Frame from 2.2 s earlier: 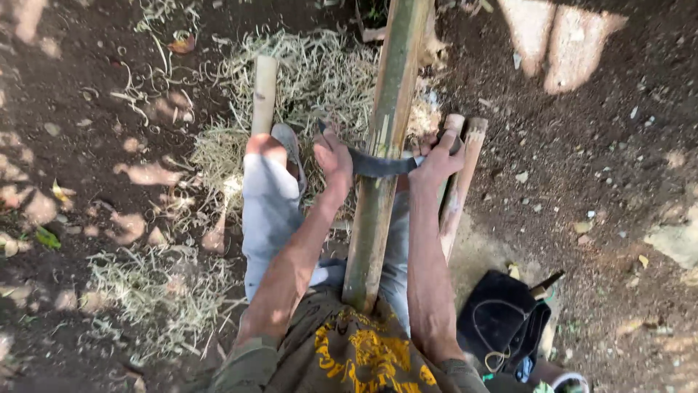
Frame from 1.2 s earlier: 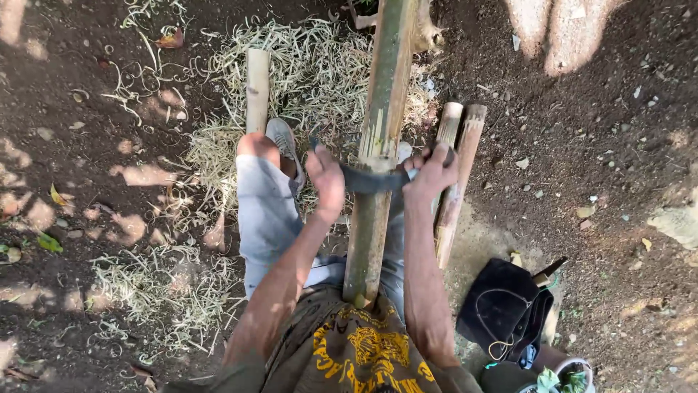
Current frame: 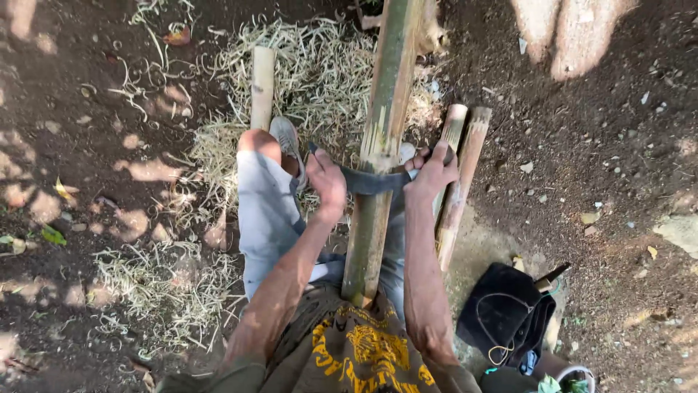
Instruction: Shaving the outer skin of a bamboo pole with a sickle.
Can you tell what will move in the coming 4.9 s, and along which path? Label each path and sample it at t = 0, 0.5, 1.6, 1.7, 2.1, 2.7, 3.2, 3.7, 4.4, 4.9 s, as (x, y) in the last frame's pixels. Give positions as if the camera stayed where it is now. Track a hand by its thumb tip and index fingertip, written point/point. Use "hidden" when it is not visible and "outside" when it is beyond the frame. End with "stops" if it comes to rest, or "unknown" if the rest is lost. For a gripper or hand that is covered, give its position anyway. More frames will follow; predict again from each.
curved steel sickle: (377, 183) (379, 176) (379, 181) (378, 178) (380, 169) (383, 150) (382, 152) (378, 175) (380, 160) (378, 139)
left hand: (320, 147)/(329, 159) (322, 141)/(332, 153) (323, 145)/(331, 153) (323, 143)/(332, 155) (324, 143)/(333, 158) (323, 123)/(331, 130) (324, 116)/(331, 124) (323, 132)/(330, 136) (325, 110)/(335, 127) (325, 100)/(334, 111)
right hand: (444, 139)/(439, 144) (445, 134)/(441, 139) (446, 141)/(440, 144) (446, 136)/(439, 140) (446, 132)/(441, 136) (452, 120)/(444, 125) (449, 121)/(442, 125) (447, 131)/(440, 133) (449, 121)/(441, 124) (444, 108)/(439, 111)

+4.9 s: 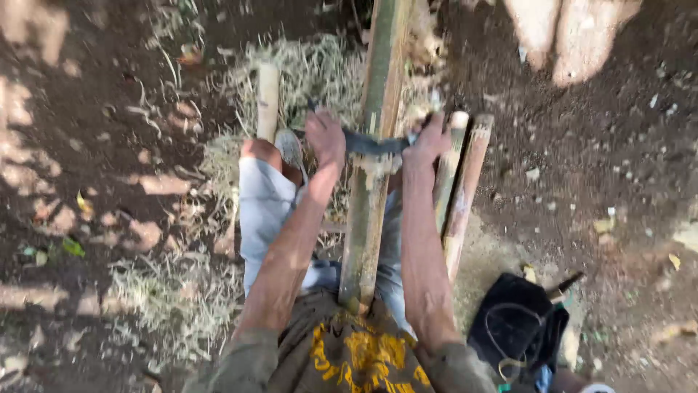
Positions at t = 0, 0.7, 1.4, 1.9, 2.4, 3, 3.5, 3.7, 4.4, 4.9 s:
curved steel sickle: (375, 146) (375, 188) (378, 180) (378, 164) (381, 153) (381, 164) (377, 179) (381, 171) (377, 172) (375, 161)
left hand: (321, 111)/(331, 120) (320, 160)/(327, 170) (322, 144)/(330, 154) (318, 135)/(327, 146) (323, 111)/(330, 119) (324, 125)/(331, 134) (322, 133)/(330, 138) (325, 126)/(335, 136) (325, 123)/(331, 131) (323, 120)/(330, 126)
right hand: (440, 114)/(435, 116) (440, 152)/(435, 154) (442, 142)/(436, 147) (440, 134)/(434, 135) (446, 120)/(438, 125) (446, 130)/(439, 131) (442, 140)/(434, 139) (443, 137)/(435, 138) (439, 142)/(435, 148) (436, 140)/(430, 142)

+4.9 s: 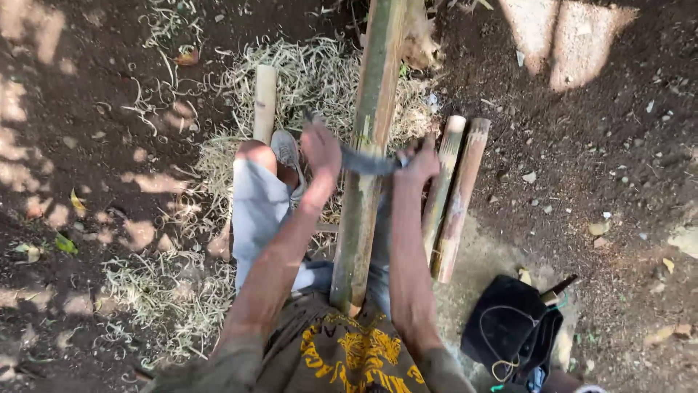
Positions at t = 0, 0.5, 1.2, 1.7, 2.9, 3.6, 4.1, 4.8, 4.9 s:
curved steel sickle: (370, 165) (374, 137) (368, 172) (368, 196) (369, 189) (364, 200) (368, 204) (373, 173) (375, 188)
left hand: (318, 125)/(326, 131) (321, 97)/(327, 109) (320, 146)/(322, 149) (315, 157)/(324, 164) (373, 231)/(343, 200) (371, 243)/(362, 210) (315, 181)/(325, 191) (315, 144)/(326, 152) (316, 154)/(328, 163)
right hand: (429, 145)/(423, 146) (433, 119)/(427, 123) (431, 142)/(423, 146) (429, 159)/(420, 163) (437, 161)/(428, 163) (434, 162)/(428, 167) (437, 161)/(430, 166) (439, 136)/(433, 142) (439, 147)/(433, 152)

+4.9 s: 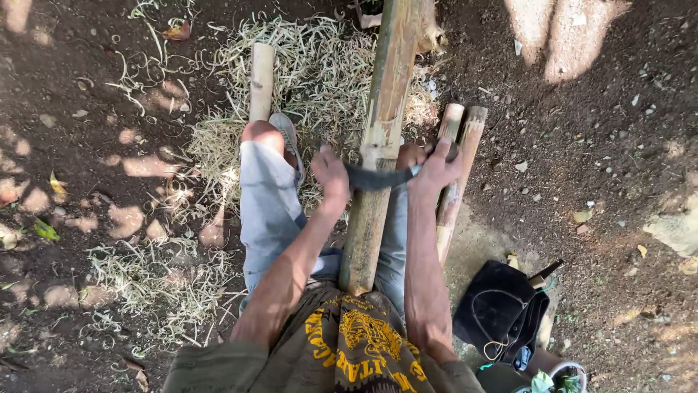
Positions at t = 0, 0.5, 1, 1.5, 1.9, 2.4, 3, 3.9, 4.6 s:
curved steel sickle: (381, 179) (383, 171) (377, 162) (376, 159) (368, 198) (373, 185) (376, 171) (375, 178) (376, 165)
left hand: (322, 143)/(333, 153) (327, 139)/(337, 148) (323, 138)/(336, 152) (322, 127)/(330, 136) (317, 167)/(327, 178) (323, 147)/(331, 158) (325, 134)/(335, 143) (326, 141)/(334, 153) (326, 137)/(334, 141)
right hand: (447, 140)/(440, 144) (447, 140)/(440, 142) (441, 126)/(442, 128) (439, 127)/(434, 132) (431, 159)/(426, 165) (438, 149)/(429, 153) (436, 142)/(433, 143) (436, 152)/(430, 155) (437, 136)/(429, 138)

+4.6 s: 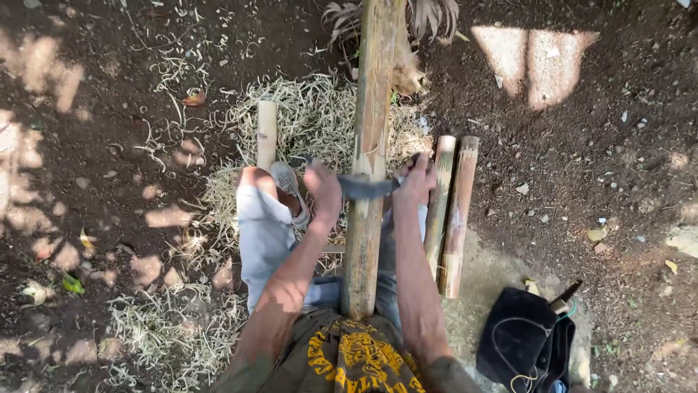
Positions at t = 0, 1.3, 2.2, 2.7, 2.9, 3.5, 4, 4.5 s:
curved steel sickle: (369, 189) (368, 185) (367, 221) (368, 208) (368, 225) (372, 209) (373, 207) (370, 196)
left hand: (320, 167)/(328, 170) (317, 166)/(325, 173) (319, 190)/(325, 195) (317, 178)/(325, 189) (318, 195)/(325, 203) (321, 180)/(329, 187) (320, 179)/(328, 186) (317, 171)/(327, 180)
right hand: (424, 157)/(417, 159) (418, 151)/(414, 153) (420, 182)/(412, 182) (422, 169)/(416, 173) (425, 188)/(418, 191) (426, 175)/(419, 175) (423, 171)/(417, 176) (424, 166)/(417, 168)

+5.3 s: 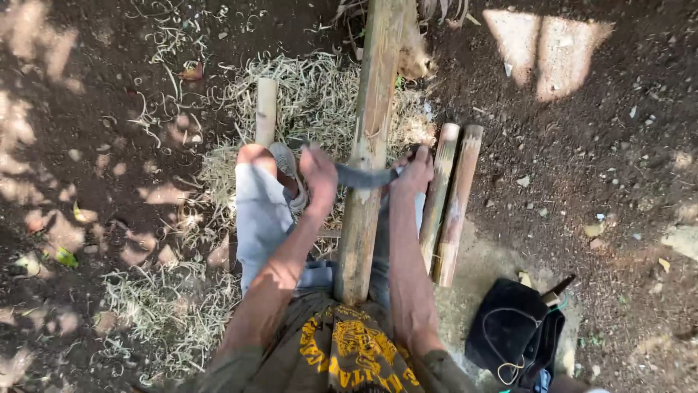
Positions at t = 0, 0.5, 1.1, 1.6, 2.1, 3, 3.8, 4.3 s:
curved steel sickle: (366, 178) (364, 192) (364, 181) (366, 181) (372, 160) (364, 185) (376, 154) (383, 157)
left hand: (313, 143)/(323, 149) (312, 161)/(319, 172) (311, 153)/(320, 164) (312, 148)/(319, 156) (318, 123)/(328, 132) (313, 156)/(323, 166) (324, 138)/(334, 147) (371, 227)/(359, 203)
right hand: (424, 146)/(417, 146) (424, 157)/(417, 160) (422, 146)/(415, 150) (424, 148)/(418, 151) (434, 126)/(428, 130) (426, 151)/(416, 153) (441, 131)/(432, 133) (450, 139)/(436, 140)

